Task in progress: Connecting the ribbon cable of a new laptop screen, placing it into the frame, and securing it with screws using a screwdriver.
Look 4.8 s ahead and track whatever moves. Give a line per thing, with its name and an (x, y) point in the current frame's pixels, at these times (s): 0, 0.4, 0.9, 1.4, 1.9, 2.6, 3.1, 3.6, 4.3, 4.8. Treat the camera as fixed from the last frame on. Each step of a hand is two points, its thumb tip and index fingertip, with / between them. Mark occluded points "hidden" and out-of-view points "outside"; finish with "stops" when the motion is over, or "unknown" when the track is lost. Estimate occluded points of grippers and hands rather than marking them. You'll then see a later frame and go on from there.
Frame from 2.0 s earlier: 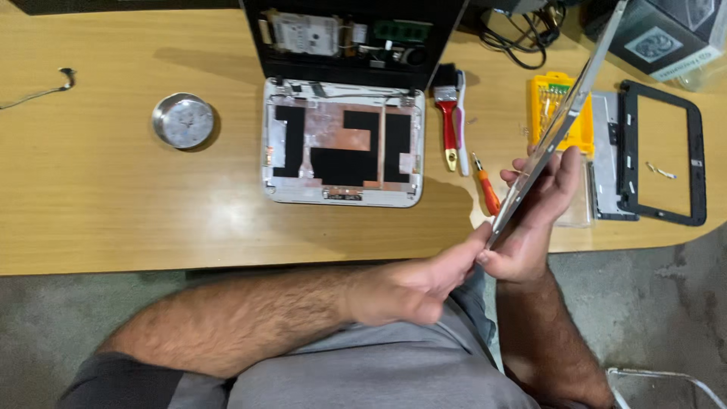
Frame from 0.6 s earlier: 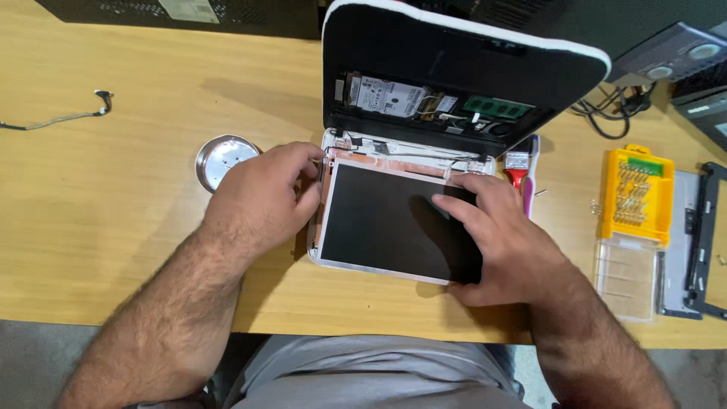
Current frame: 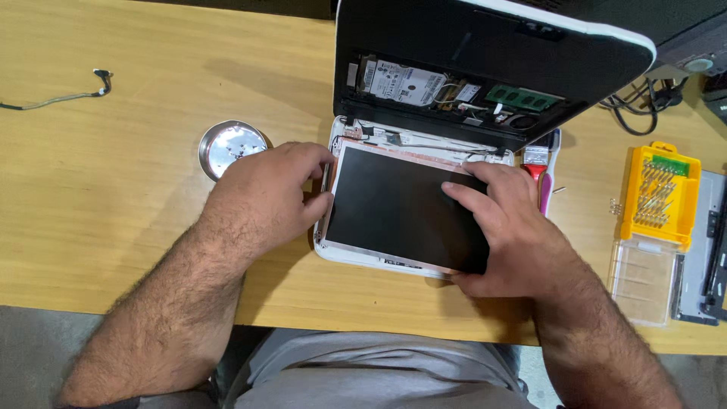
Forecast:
laptop LCD screen panel: (407, 211) (432, 229) (477, 213) (600, 134) (535, 144) (567, 163) (546, 160) (542, 168) stops
display ribbon cable: (429, 143) (429, 143) (419, 144) (408, 145) (403, 145) (465, 172) (472, 167) (468, 165) (465, 168) (463, 169)
left hand: (322, 197)/(328, 164) (324, 205)/(336, 112) (375, 188)/(376, 175) (386, 154)/(386, 127) (394, 159)/(404, 145) (457, 174)/(461, 169) (458, 169)/(463, 168) (462, 165)/(452, 157) (459, 167)/(449, 158) (459, 163)/(454, 153)
right hand: (452, 277)/(447, 187) (525, 324)/(466, 211) (692, 330)/(478, 234) (654, 240)/(717, 186) (582, 239)/(601, 207) (600, 259)/(609, 227) (566, 246)/(615, 202) (564, 262)/(604, 216) (557, 263)/(608, 222) (553, 264)/(602, 220)

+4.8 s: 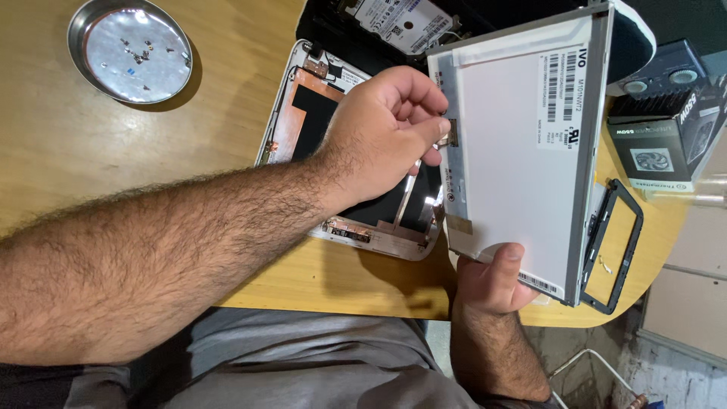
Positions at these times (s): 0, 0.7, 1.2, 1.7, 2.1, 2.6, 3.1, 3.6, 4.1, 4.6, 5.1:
laptop LCD screen panel: (519, 153) (519, 159) (518, 156) (514, 158) (516, 161) (515, 157) (463, 181) (374, 161) (372, 162) (368, 167) (364, 166)
display ribbon cable: (444, 135) (445, 137) (442, 135) (447, 137) (445, 143) (446, 143) (413, 105) stops
left hand: (445, 127)/(443, 113) (446, 128)/(440, 113) (433, 113)/(446, 109) (448, 142)/(428, 100) (455, 150)/(451, 120) (456, 149)/(454, 115) (418, 142)/(429, 70) (292, 95)/(301, 52) (298, 111)/(308, 71) (287, 128)/(291, 83) (270, 221)/(303, 104)
right hand: (513, 246)/(559, 209) (504, 246)/(553, 214) (507, 244)/(566, 204) (513, 251)/(575, 211) (515, 257)/(569, 205) (516, 246)/(575, 202) (498, 262)/(488, 219) (465, 188)/(428, 169) (455, 197)/(439, 174) (448, 203)/(468, 184) (450, 185)/(461, 168)

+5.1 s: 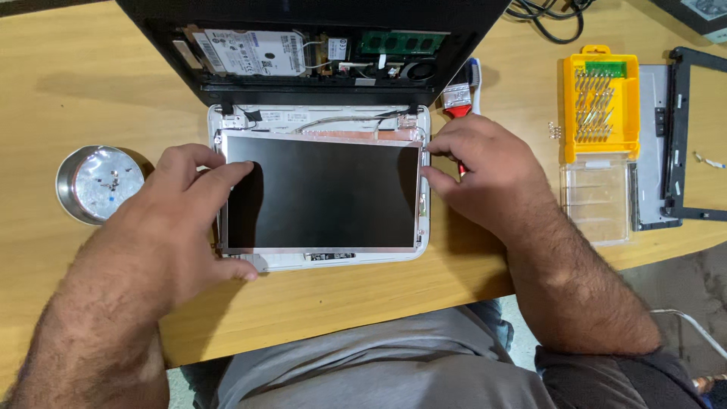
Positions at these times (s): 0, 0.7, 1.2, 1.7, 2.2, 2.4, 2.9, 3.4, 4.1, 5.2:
left hand: (253, 279)/(241, 166) (259, 265)/(240, 163) (255, 263)/(233, 161) (240, 260)/(240, 169) (234, 261)/(241, 175) (233, 259)/(229, 163) (250, 269)/(216, 143) (246, 257)/(212, 160) (220, 207)/(226, 185) (229, 220)/(222, 181)
right hand: (425, 169)/(429, 146) (427, 158)/(432, 154) (427, 161)/(426, 143) (418, 210)/(419, 146) (424, 237)/(414, 154) (425, 236)/(415, 150) (413, 234)/(417, 147) (424, 222)/(416, 152) (424, 217)/(418, 149) (418, 218)/(411, 152)

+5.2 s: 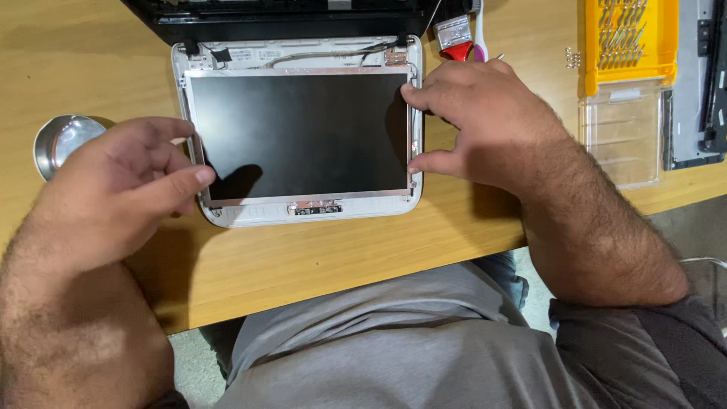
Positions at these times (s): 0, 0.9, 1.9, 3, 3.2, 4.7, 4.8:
laptop LCD screen panel: (303, 136) (304, 136) (320, 139) (318, 144) stops
left hand: (206, 174)/(200, 135) (228, 197)/(190, 183) (232, 195)/(208, 125) (208, 149)/(174, 68) (211, 148)/(176, 70) (227, 155)/(151, 70) (225, 157)/(150, 70)
right hand: (416, 168)/(405, 93) (412, 182)/(404, 94) (407, 188)/(417, 80) (423, 188)/(403, 88) (422, 188)/(403, 89) (424, 184)/(419, 86) (424, 185)/(421, 85)

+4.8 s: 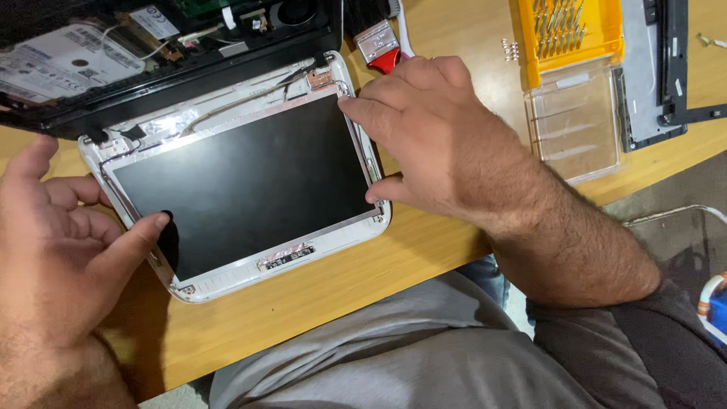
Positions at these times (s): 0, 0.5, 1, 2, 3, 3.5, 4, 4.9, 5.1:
laptop LCD screen panel: (250, 185) (247, 185) (248, 182) (232, 174) (235, 163) (229, 152) (230, 159) (251, 182) (250, 185)
left hand: (156, 215)/(44, 141) (297, 261)/(282, 219) (332, 246)/(331, 207) (327, 218)/(327, 238) (347, 195)/(318, 219) (333, 199)/(336, 195) (331, 214)/(338, 214) (343, 243)/(360, 237) (347, 240)/(355, 242)
right hand: (377, 207)/(348, 107) (378, 213)/(347, 110) (380, 205)/(345, 111) (384, 200)/(346, 123) (388, 178)/(356, 130) (377, 171)/(359, 129) (364, 156)/(357, 124) (390, 181)/(364, 137) (389, 167)/(369, 134)

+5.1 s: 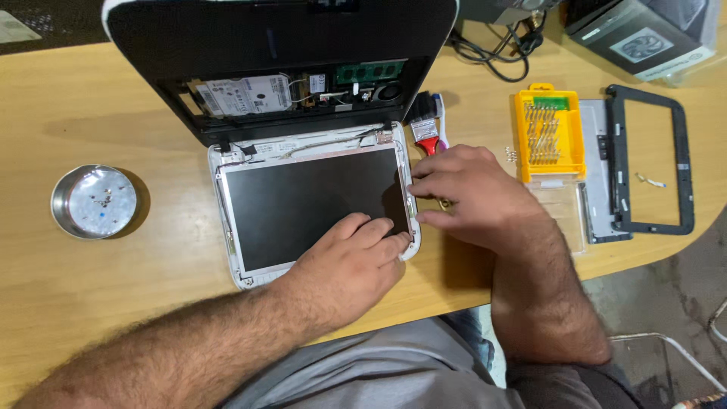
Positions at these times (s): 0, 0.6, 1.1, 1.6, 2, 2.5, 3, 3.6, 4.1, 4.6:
laptop LCD screen panel: (318, 209) (318, 205) (316, 206) (313, 206) (316, 204) (319, 200) (319, 205) (314, 203) (318, 209) (303, 222)
orange-handled screwdriver: (444, 204) (470, 210) (472, 208) (476, 218) (585, 214) outside (586, 159) (553, 151) (557, 168) (405, 151)
tiny screw: hidden hidden hidden hidden hidden hidden hidden hidden (487, 173) (341, 197)
left hand: (388, 261)/(391, 266) (375, 266)/(361, 192) (376, 268)/(357, 189) (363, 249)/(352, 182) (354, 239)/(349, 185) (346, 245)/(347, 194) (337, 254)/(346, 209) (335, 256)/(345, 214) (348, 257)/(354, 217) (332, 220)/(337, 184)
right hand: (421, 218)/(409, 192) (462, 215)/(459, 198) (461, 214)/(461, 191) (478, 233)/(479, 202) (575, 215)/(597, 202) (715, 256)/outside (567, 154)/(614, 138) (542, 150)/(573, 133) (550, 166)/(593, 154) (413, 143)/(443, 102)

